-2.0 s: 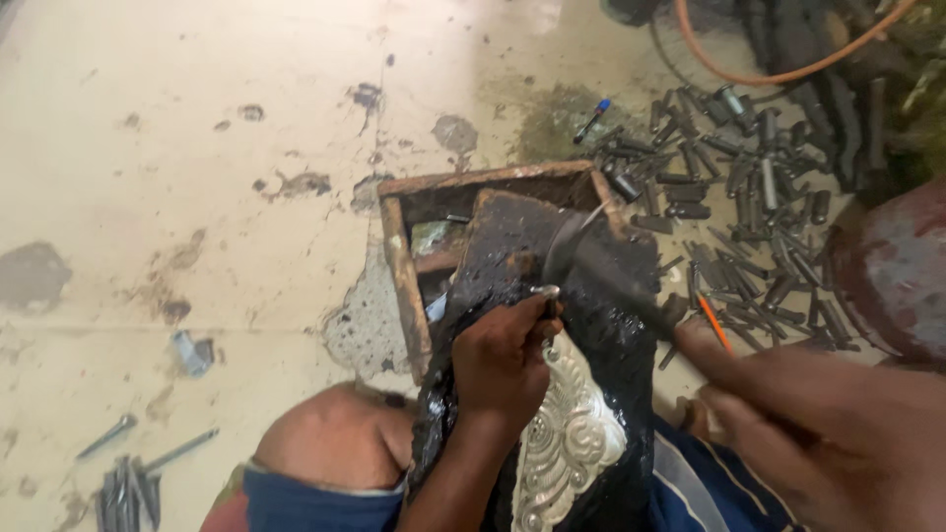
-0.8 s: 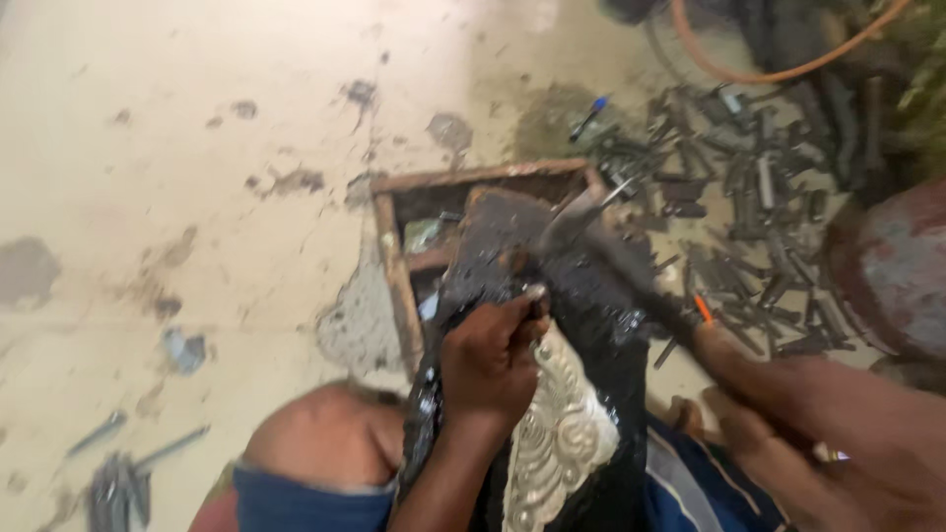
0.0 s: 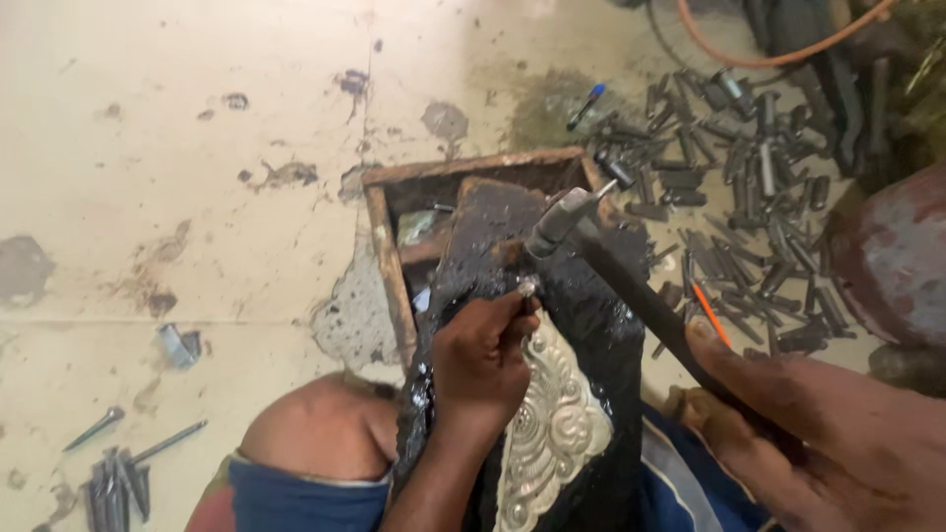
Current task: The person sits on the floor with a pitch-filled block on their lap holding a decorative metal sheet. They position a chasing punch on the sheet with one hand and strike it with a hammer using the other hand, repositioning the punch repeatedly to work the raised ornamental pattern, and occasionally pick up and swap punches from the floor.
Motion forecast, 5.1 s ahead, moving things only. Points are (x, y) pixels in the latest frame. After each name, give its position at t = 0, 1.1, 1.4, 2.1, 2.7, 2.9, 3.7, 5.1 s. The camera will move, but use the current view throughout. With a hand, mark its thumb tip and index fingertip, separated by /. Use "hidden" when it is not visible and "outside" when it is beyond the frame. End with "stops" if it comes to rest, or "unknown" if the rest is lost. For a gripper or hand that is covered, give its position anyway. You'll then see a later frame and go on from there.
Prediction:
metal hammer with dark handle: (618, 278) (624, 332) (633, 324) (610, 329) (620, 319) (616, 321) (661, 415) (620, 360)
steel chasing punch: (528, 297) (527, 305) (527, 311) (525, 308) (520, 303) (512, 303) (451, 273) (518, 316)
left hand: (523, 315)/(525, 297) (508, 318)/(517, 306) (508, 322)/(519, 311) (521, 318)/(516, 312) (519, 315)/(510, 307) (514, 316)/(505, 309) (469, 287)/(469, 283) (485, 338)/(512, 308)
right hand: (694, 428)/(669, 399) (661, 442)/(678, 386) (672, 447)/(680, 390) (655, 449)/(657, 393) (646, 452)/(640, 392) (653, 435)/(646, 365) (672, 478)/(679, 435) (646, 419)/(655, 392)

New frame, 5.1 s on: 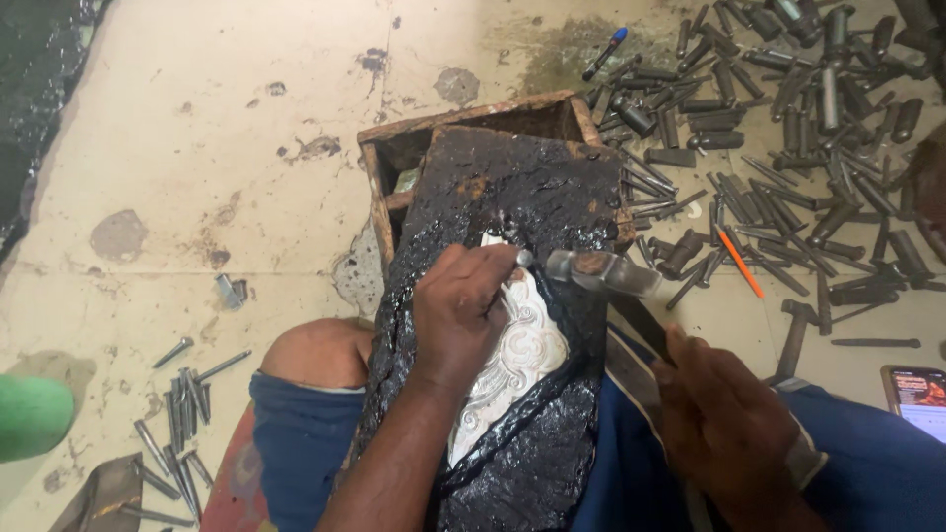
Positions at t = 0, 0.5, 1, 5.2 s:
metal hammer with dark handle: (630, 304) (641, 317) (640, 322) hidden
steel chasing punch: (522, 262) (525, 266) (527, 270) (417, 308)
left hand: (492, 284)/(513, 252) (493, 295)/(519, 256) (498, 286)/(523, 262) (435, 312)/(437, 302)
right hand: (659, 365)/(665, 335) (665, 370)/(666, 350) (668, 372)/(667, 359) unknown

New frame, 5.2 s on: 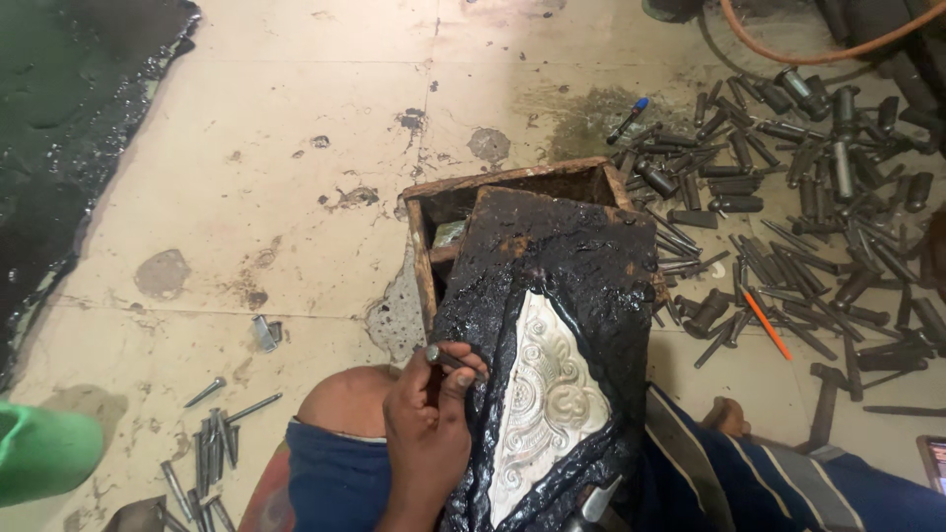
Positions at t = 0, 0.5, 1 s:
steel chasing punch: (448, 361) (450, 349) (470, 364)
left hand: (466, 365)/(468, 355) (469, 358)/(468, 347) (492, 378)/(486, 370)

